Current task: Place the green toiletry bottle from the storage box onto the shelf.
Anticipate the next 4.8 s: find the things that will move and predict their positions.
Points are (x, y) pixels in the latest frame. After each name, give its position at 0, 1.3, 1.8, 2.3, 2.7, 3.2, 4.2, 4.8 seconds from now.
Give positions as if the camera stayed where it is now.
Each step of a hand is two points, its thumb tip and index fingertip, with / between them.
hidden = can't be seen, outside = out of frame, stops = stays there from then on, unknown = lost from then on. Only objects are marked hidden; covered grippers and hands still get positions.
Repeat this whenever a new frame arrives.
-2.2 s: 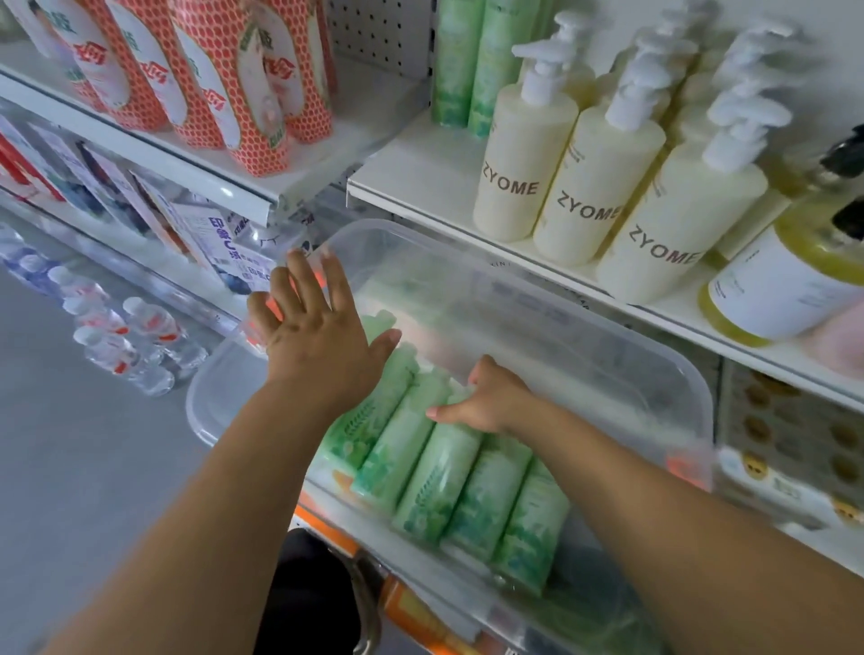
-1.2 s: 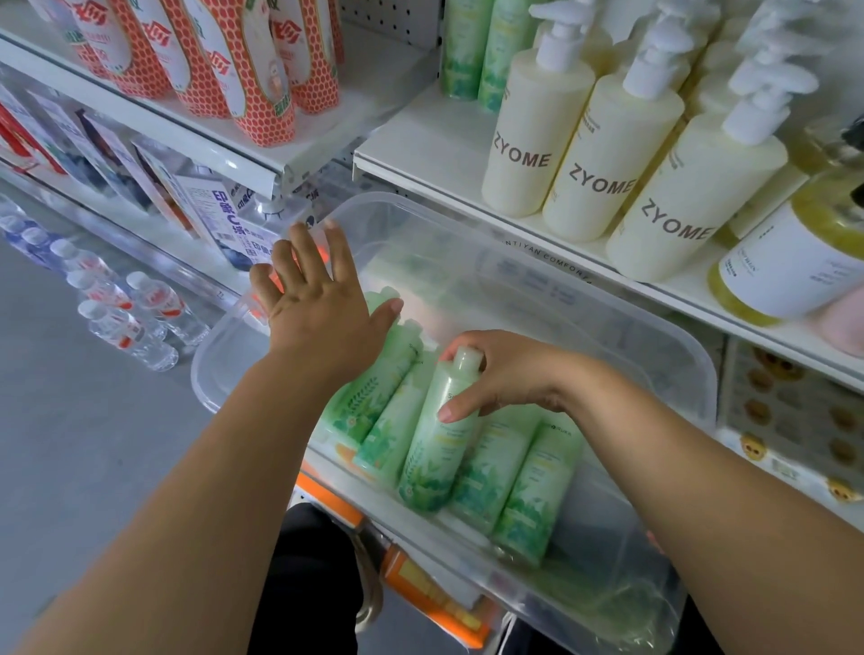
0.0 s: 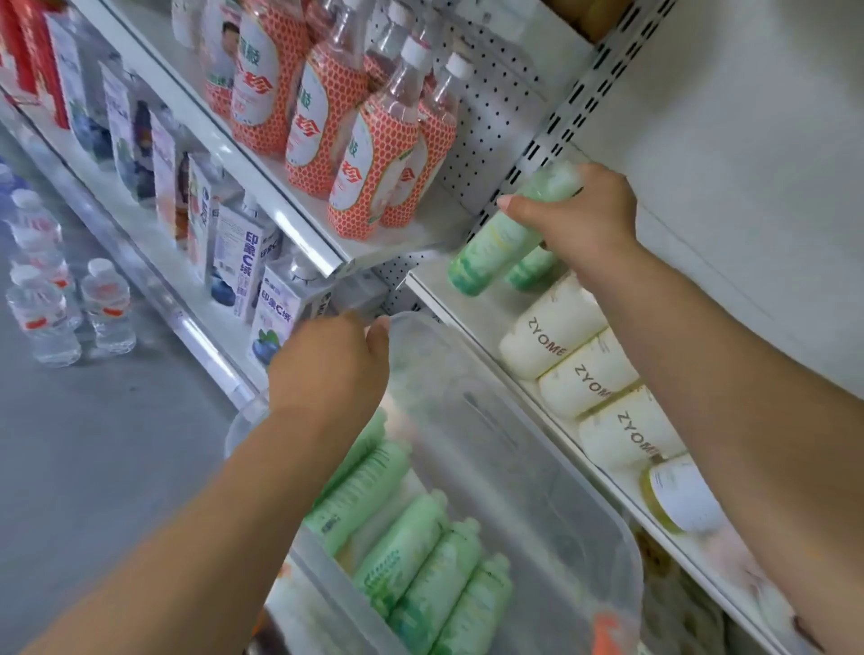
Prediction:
green toiletry bottle: (401, 551) (401, 551) (401, 551) (401, 551) (401, 551) (412, 552) (457, 502) (534, 279)
left hand: (376, 312)/(360, 336) (373, 303)/(362, 333) (364, 301)/(354, 336) (392, 349)/(360, 332) (396, 360)/(352, 328) (398, 366)/(351, 322) (388, 331)/(347, 342) (386, 333)/(348, 338)
right hand: (492, 190)/(537, 188) (510, 217)/(534, 171) (508, 223)/(545, 151) (407, 399)/(434, 369) (405, 500)/(439, 467) (401, 489)/(441, 491) (426, 457)/(459, 452) (508, 216)/(538, 227)

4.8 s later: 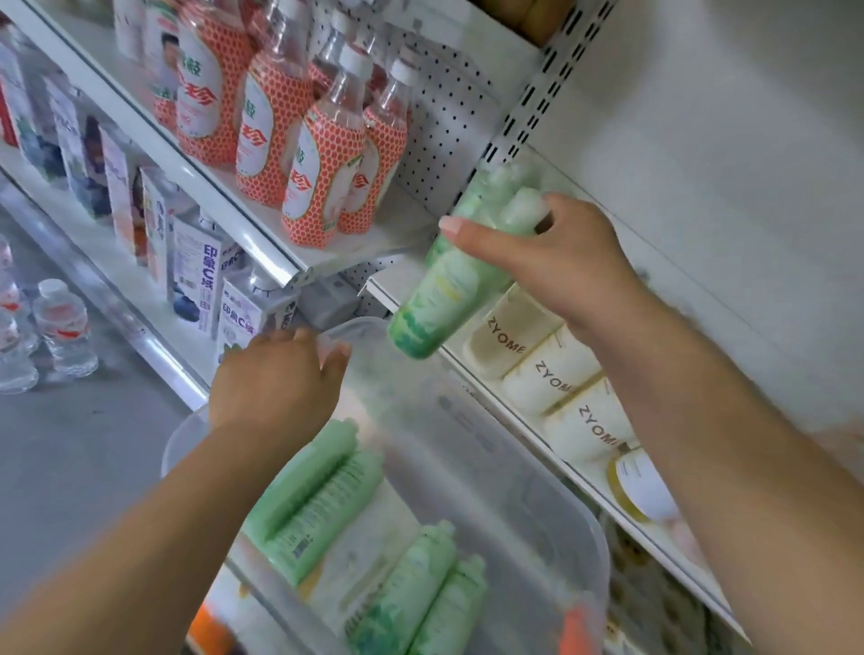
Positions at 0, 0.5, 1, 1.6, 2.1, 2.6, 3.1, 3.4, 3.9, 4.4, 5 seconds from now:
green toiletry bottle: (459, 281) (476, 250) (471, 264) (488, 251) (490, 250) (474, 271) (497, 272) stops
green toiletry bottle: (324, 513) (324, 513) (324, 513) (324, 513) (324, 513) (324, 513) (324, 513) (312, 511) (315, 511) (350, 487) (447, 324)
left hand: (340, 341)/(305, 348) (344, 340)/(308, 350) (345, 342)/(310, 352) (350, 344)/(315, 352) (349, 345)/(314, 352) (347, 343)/(309, 350) (338, 345)/(298, 353) (347, 348)/(302, 348) (351, 354)/(303, 343) (344, 342)/(303, 346) (322, 314)/(307, 370)
right hand: (440, 219)/(480, 228) (459, 215)/(513, 198) (468, 245)/(507, 201) (490, 236)/(540, 185) (491, 237)/(537, 183) (448, 228)/(492, 170) (353, 462)/(382, 470) (339, 471)/(346, 480) (322, 472)/(322, 479) (364, 438)/(370, 444) (429, 289)/(477, 282)

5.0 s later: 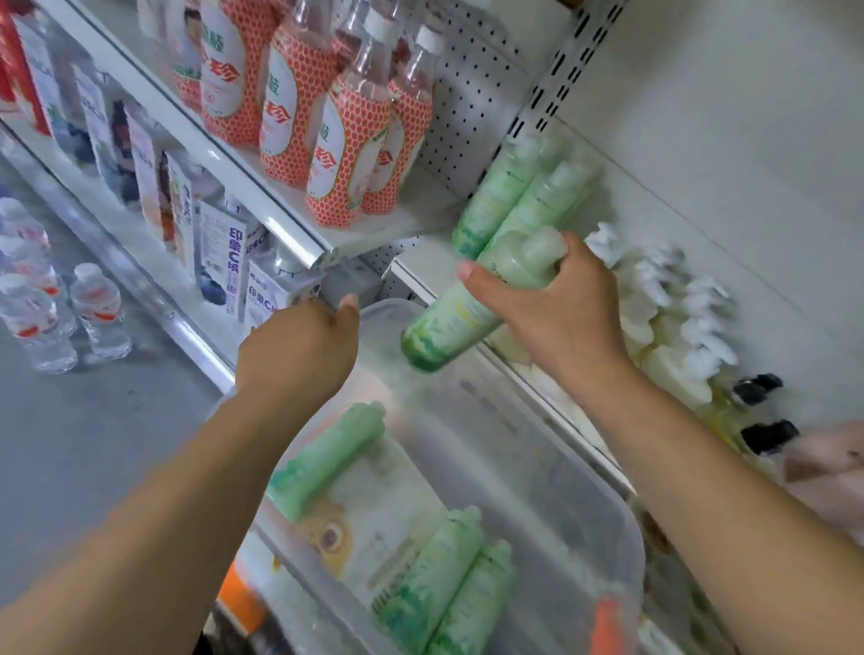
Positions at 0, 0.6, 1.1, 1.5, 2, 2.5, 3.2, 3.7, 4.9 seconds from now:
green toiletry bottle: (478, 300) (466, 224) (465, 222) (470, 211) (468, 209) (476, 210) stops
green toiletry bottle: (432, 578) (432, 578) (432, 578) (432, 578) (432, 578) (432, 578) (428, 595) (435, 574) (504, 279)
left hand: (349, 292)/(334, 349) (347, 294)/(325, 343) (350, 298)/(327, 337) (351, 296)/(327, 334) (352, 301)/(327, 334) (385, 344)/(347, 324) (404, 387)/(350, 303) (402, 388)/(350, 300) (344, 315)/(324, 325)
right hand: (460, 263)/(508, 257) (445, 179)/(510, 172) (455, 218)/(489, 150) (464, 208)/(493, 151) (458, 198)/(495, 129) (445, 413)/(461, 390) (422, 545)/(464, 513) (429, 528)/(460, 488) (491, 261)/(528, 212)

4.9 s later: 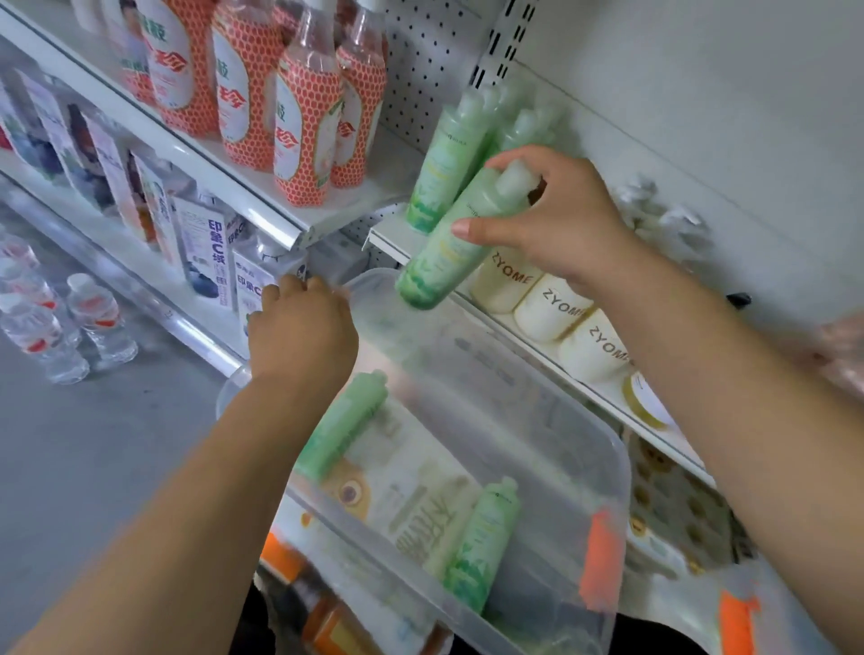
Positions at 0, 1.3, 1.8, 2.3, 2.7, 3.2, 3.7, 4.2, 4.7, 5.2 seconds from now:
green toiletry bottle: (463, 236) (467, 196) (468, 196) (484, 186) stops
green toiletry bottle: (340, 425) (340, 425) (340, 425) (340, 425) (336, 426) (365, 448) (396, 434) (460, 218) (436, 182) (434, 172)
left hand: (327, 291)/(311, 302) (352, 294)/(322, 306) (353, 291)/(323, 304) (333, 287)/(316, 314) (334, 288)/(314, 323) (335, 287)/(314, 321) (332, 286)/(310, 323) (331, 288)/(319, 318) (324, 289)/(322, 316) (326, 288)/(315, 323)
right hand: (454, 221)/(486, 168) (470, 186)/(505, 124) (468, 183)/(513, 125) (388, 316)/(416, 296) (338, 382)/(352, 420) (359, 406)/(375, 430) (382, 414)/(415, 397) (421, 215)/(477, 186) (404, 168)/(471, 168) (389, 224)/(435, 223)

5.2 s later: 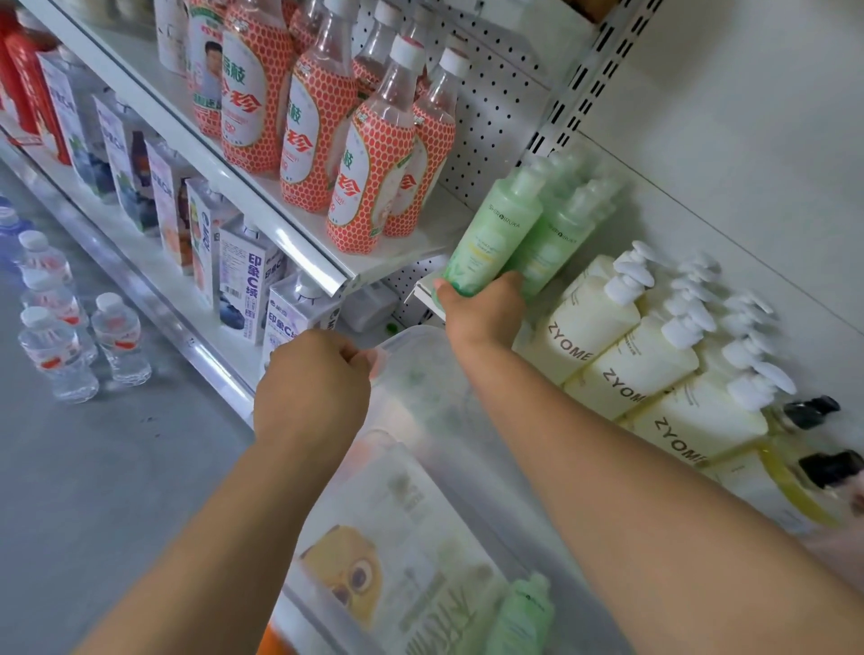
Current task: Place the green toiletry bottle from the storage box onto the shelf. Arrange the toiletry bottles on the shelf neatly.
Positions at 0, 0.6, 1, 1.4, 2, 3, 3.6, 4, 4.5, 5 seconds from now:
green toiletry bottle: (520, 617) (520, 617) (520, 617) outside (506, 633) (561, 324) (525, 270) stops
left hand: (372, 345)/(354, 384) (369, 344)/(353, 383) (422, 399)/(360, 351) (445, 450)/(364, 344) (435, 442)/(361, 344) (392, 353)/(356, 371) (389, 345)/(358, 370) (395, 346)/(362, 367) (400, 354)/(365, 364) (466, 369)/(417, 345)
right hand: (440, 280)/(487, 283) (450, 284)/(489, 298) (498, 515)/(515, 534) (486, 585)/(529, 590) (466, 598)/(471, 603) (526, 315)/(553, 284) (507, 254)/(556, 244) (481, 295)/(531, 295) (478, 337)/(512, 329) (585, 331)/(626, 259)

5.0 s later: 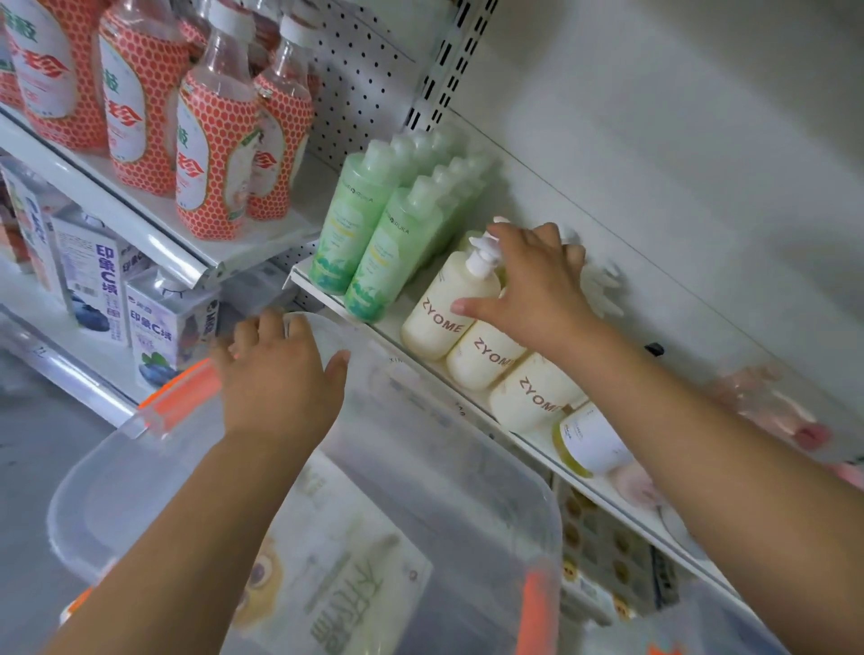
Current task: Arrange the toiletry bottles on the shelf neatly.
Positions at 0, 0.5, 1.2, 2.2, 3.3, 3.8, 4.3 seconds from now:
cream ZYOME pump bottle: (486, 351) (486, 351) (486, 351) (486, 351) (505, 330) (501, 327) (498, 326)
cream ZYOME pump bottle: (535, 392) (535, 392) (535, 392) (556, 380) (536, 365) (525, 364) (521, 367)
left hand: (339, 352)/(289, 333) (338, 355)/(292, 334) (330, 371)/(290, 347) (476, 375)/(458, 337) (510, 373)/(472, 332) (537, 402)/(465, 330) (533, 403)/(462, 329)
right hand: (450, 305)/(484, 234) (447, 276)/(489, 220) (490, 244)/(485, 218) (589, 357)/(614, 357) (586, 342)/(584, 344) (600, 353)/(559, 332) (624, 329)/(582, 325)

